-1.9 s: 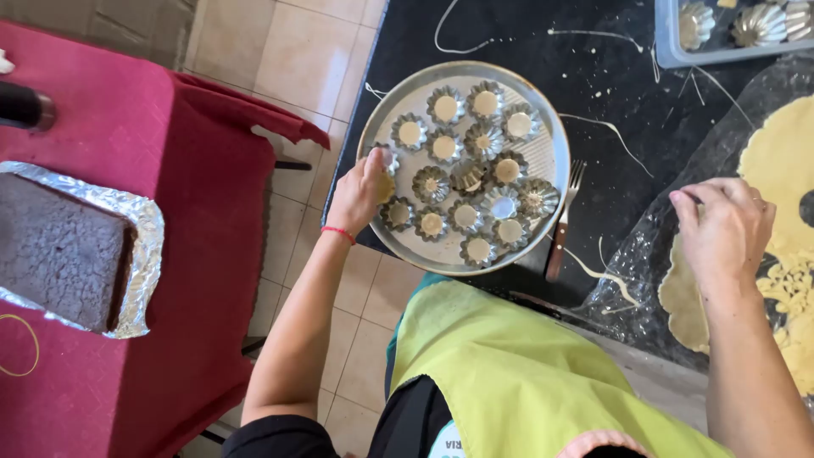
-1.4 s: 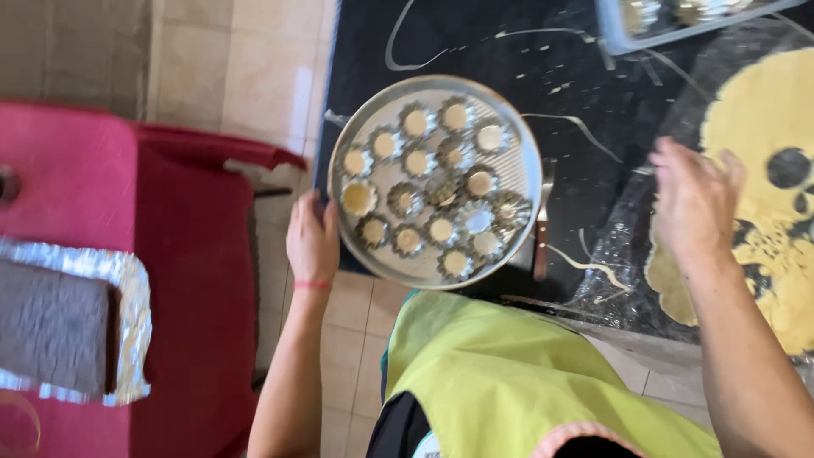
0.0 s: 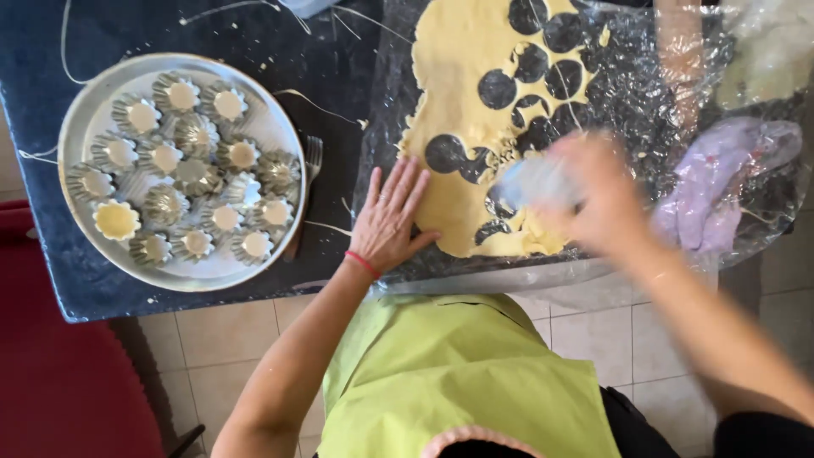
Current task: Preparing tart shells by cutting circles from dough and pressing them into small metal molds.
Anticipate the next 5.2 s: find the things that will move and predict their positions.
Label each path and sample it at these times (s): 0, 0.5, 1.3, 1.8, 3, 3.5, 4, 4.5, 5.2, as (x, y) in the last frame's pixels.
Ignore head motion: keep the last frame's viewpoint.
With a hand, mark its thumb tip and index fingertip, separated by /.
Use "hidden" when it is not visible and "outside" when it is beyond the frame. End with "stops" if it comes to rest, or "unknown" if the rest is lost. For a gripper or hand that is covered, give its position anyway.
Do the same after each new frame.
fluted metal tart mold: (93, 183) (93, 183) (93, 183) (93, 183) (96, 154) (15, 151) (372, 162) (393, 147) (390, 135)
clear blue plastic bottle used as cutter: (532, 186) (468, 211) (624, 137) (632, 110) stops
round piece of dough: hidden hidden (461, 206) (461, 206) (501, 169) (469, 115) (364, 203) (396, 143) (392, 127)
left hand: (445, 237)/(429, 171) (446, 249)/(446, 185) (442, 204)/(442, 206) (457, 214)/(451, 200) (87, 153)/(84, 135) outside/(8, 139) (349, 132)/(387, 117) (382, 104)/(414, 96) (371, 87)/(393, 86)
right hand: (547, 203)/(548, 156) (464, 226)/(468, 195) (613, 143)/(657, 110) (486, 226)/(479, 210) (501, 171)/(501, 155) (472, 121)/(467, 102) (362, 202)/(338, 181) (406, 135)/(381, 112) (404, 123)/(381, 95)

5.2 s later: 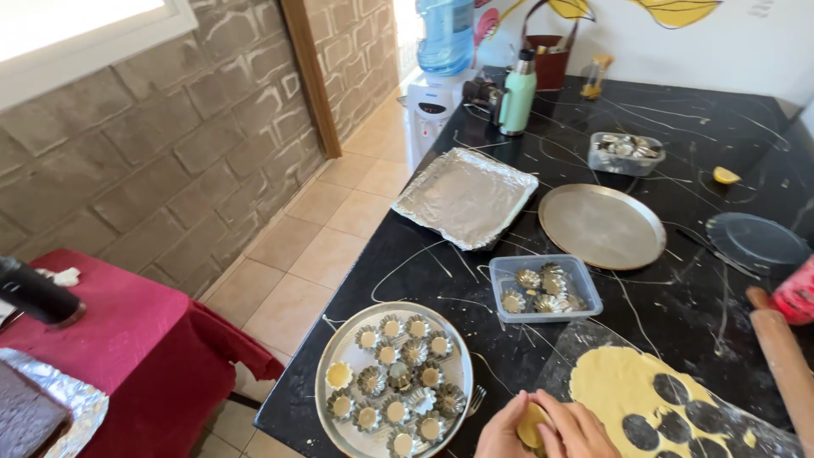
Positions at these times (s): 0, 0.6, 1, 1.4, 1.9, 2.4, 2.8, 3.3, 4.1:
fluted metal tart mold: (532, 426) (529, 405) (530, 403) (511, 379) (518, 391) (524, 399) (525, 410) (523, 414) (529, 405)
round piece of dough: (532, 425) (529, 399) (529, 397) (509, 375) (515, 389) (520, 397) (521, 407) (519, 411) (523, 401)
left hand: (524, 392)/(540, 398) (519, 375)/(538, 377) (513, 370)/(539, 377) (488, 351)/(513, 347) (502, 363)/(522, 363) (506, 367)/(529, 365) (507, 372)/(537, 380) (505, 374)/(539, 379) (508, 399)/(532, 366)
right hand: (546, 422)/(536, 396) (541, 408)/(537, 375) (537, 393)/(543, 364) (509, 423)/(520, 376) (522, 424)/(524, 391) (515, 421)/(519, 400) (522, 437)/(528, 408) (515, 429)/(522, 422) (522, 429)/(525, 412)

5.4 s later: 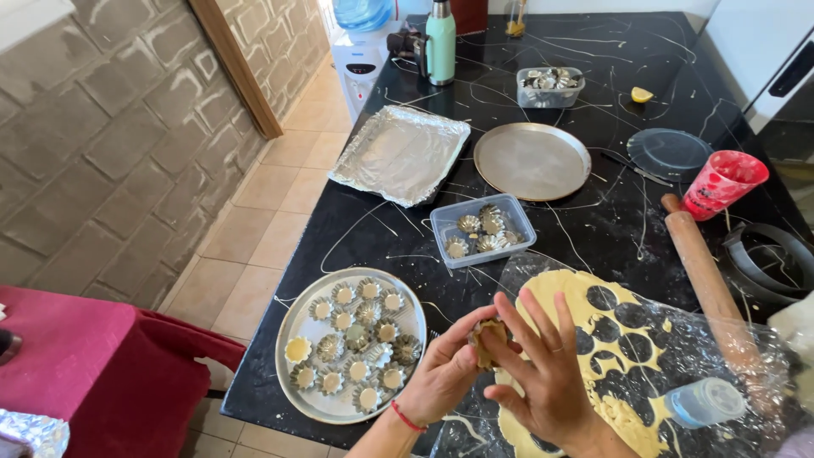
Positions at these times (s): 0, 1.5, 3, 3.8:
fluted metal tart mold: (490, 343) (492, 342) (496, 354) (514, 380)
round piece of dough: (490, 343) (491, 343) (499, 350) (514, 380)
left hand: (473, 347)/(499, 306) (471, 352)/(504, 311) (471, 348)/(508, 320) (493, 349)/(536, 372)
right hand: (492, 393)/(480, 326) (487, 355)/(484, 349) (498, 409)/(485, 338) (507, 363)/(493, 355)

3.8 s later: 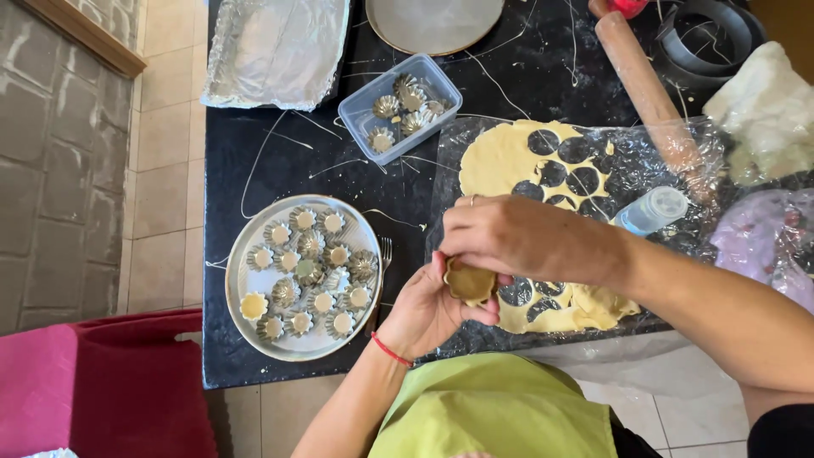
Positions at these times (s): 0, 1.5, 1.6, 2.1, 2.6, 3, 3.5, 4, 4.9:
fluted metal tart mold: (469, 280) (499, 280) (499, 283) (478, 284) (474, 295) (470, 283) (463, 276) (461, 282) (434, 256)
round piece of dough: (469, 280) (497, 283) (497, 285) (476, 286) (474, 295) (470, 283) (463, 276) (461, 282) (434, 256)
left hand: (442, 254)/(492, 262) (475, 264)/(516, 267) (476, 268)/(515, 271) (453, 271)/(495, 266) (456, 283)/(495, 265) (449, 280)/(484, 256) (443, 281)/(473, 244) (440, 286)/(472, 244) (438, 286)/(410, 213)
right hand: (457, 268)/(441, 264) (507, 346)/(501, 282) (500, 346)/(501, 280) (494, 334)/(476, 304) (486, 320)/(480, 316) (481, 312)/(478, 304) (476, 304)/(466, 290) (486, 304)/(467, 296) (477, 233)/(460, 223)

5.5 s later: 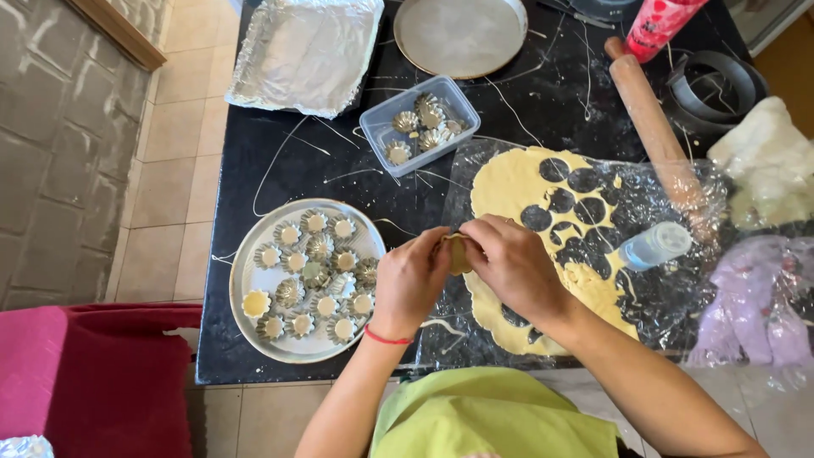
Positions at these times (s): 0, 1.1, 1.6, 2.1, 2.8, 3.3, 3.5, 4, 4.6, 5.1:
fluted metal tart mold: (455, 253) (454, 244) (451, 244) (471, 252) (468, 261) (470, 281) (469, 285) (471, 286) (481, 293) (489, 293)
round piece of dough: (455, 253) (454, 244) (451, 244) (471, 252) (468, 261) (470, 281) (469, 285) (471, 286) (481, 293) (489, 293)
left hand: (451, 246)/(452, 232) (447, 234)/(458, 224) (452, 244)/(456, 226) (463, 251)/(468, 256) (448, 250)/(473, 254) (452, 263)/(474, 274) (451, 266)/(483, 283) (454, 270)/(476, 283) (461, 282)/(487, 288) (468, 282)/(492, 288)
right hand: (459, 239)/(459, 235) (470, 236)/(459, 225) (467, 240)/(454, 224) (479, 238)/(472, 237) (470, 246)/(458, 236) (469, 272)/(452, 265) (481, 266)/(461, 268) (471, 269)/(456, 267) (470, 294)/(453, 289) (471, 303)/(459, 290)

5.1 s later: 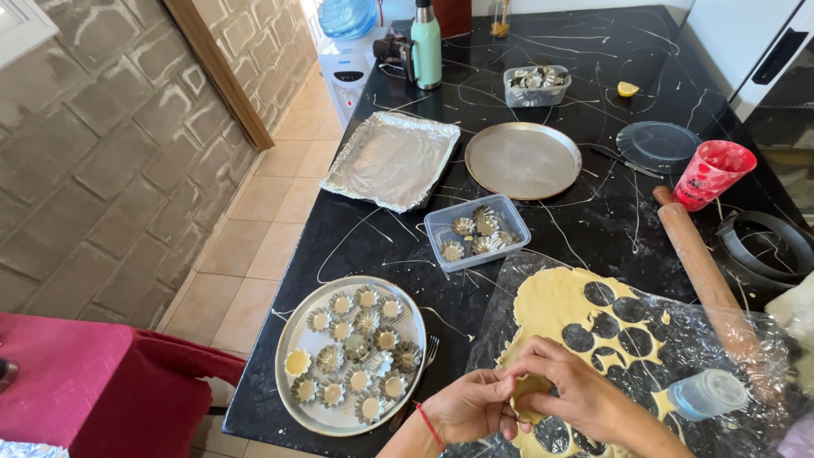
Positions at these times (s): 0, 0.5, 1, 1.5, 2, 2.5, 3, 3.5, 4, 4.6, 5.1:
fluted metal tart mold: (532, 398) (538, 398) (540, 401) (542, 400) (538, 418) (541, 429) (551, 422) (553, 425) (555, 425) (549, 417) (555, 441)
round piece of dough: (532, 398) (538, 398) (540, 401) (542, 400) (538, 418) (541, 429) (551, 422) (553, 425) (555, 425) (549, 417) (555, 441)
left hand: (512, 383)/(534, 395) (521, 372)/(546, 398) (524, 383)/(551, 407) (524, 379)/(555, 399) (517, 390)/(558, 430) (523, 389)/(558, 445) (532, 391)/(565, 434) (537, 403)/(566, 435) (537, 411)/(565, 428) (526, 422)/(552, 411) (532, 421)/(569, 439)
right hand: (513, 404)/(502, 388) (531, 388)/(517, 371) (545, 386)/(534, 377) (547, 385)/(534, 375) (535, 398)/(530, 391) (538, 409)/(529, 407) (557, 405)/(543, 396) (562, 408)/(550, 401) (569, 412)/(552, 396) (574, 420)/(565, 402) (563, 398)/(552, 408)

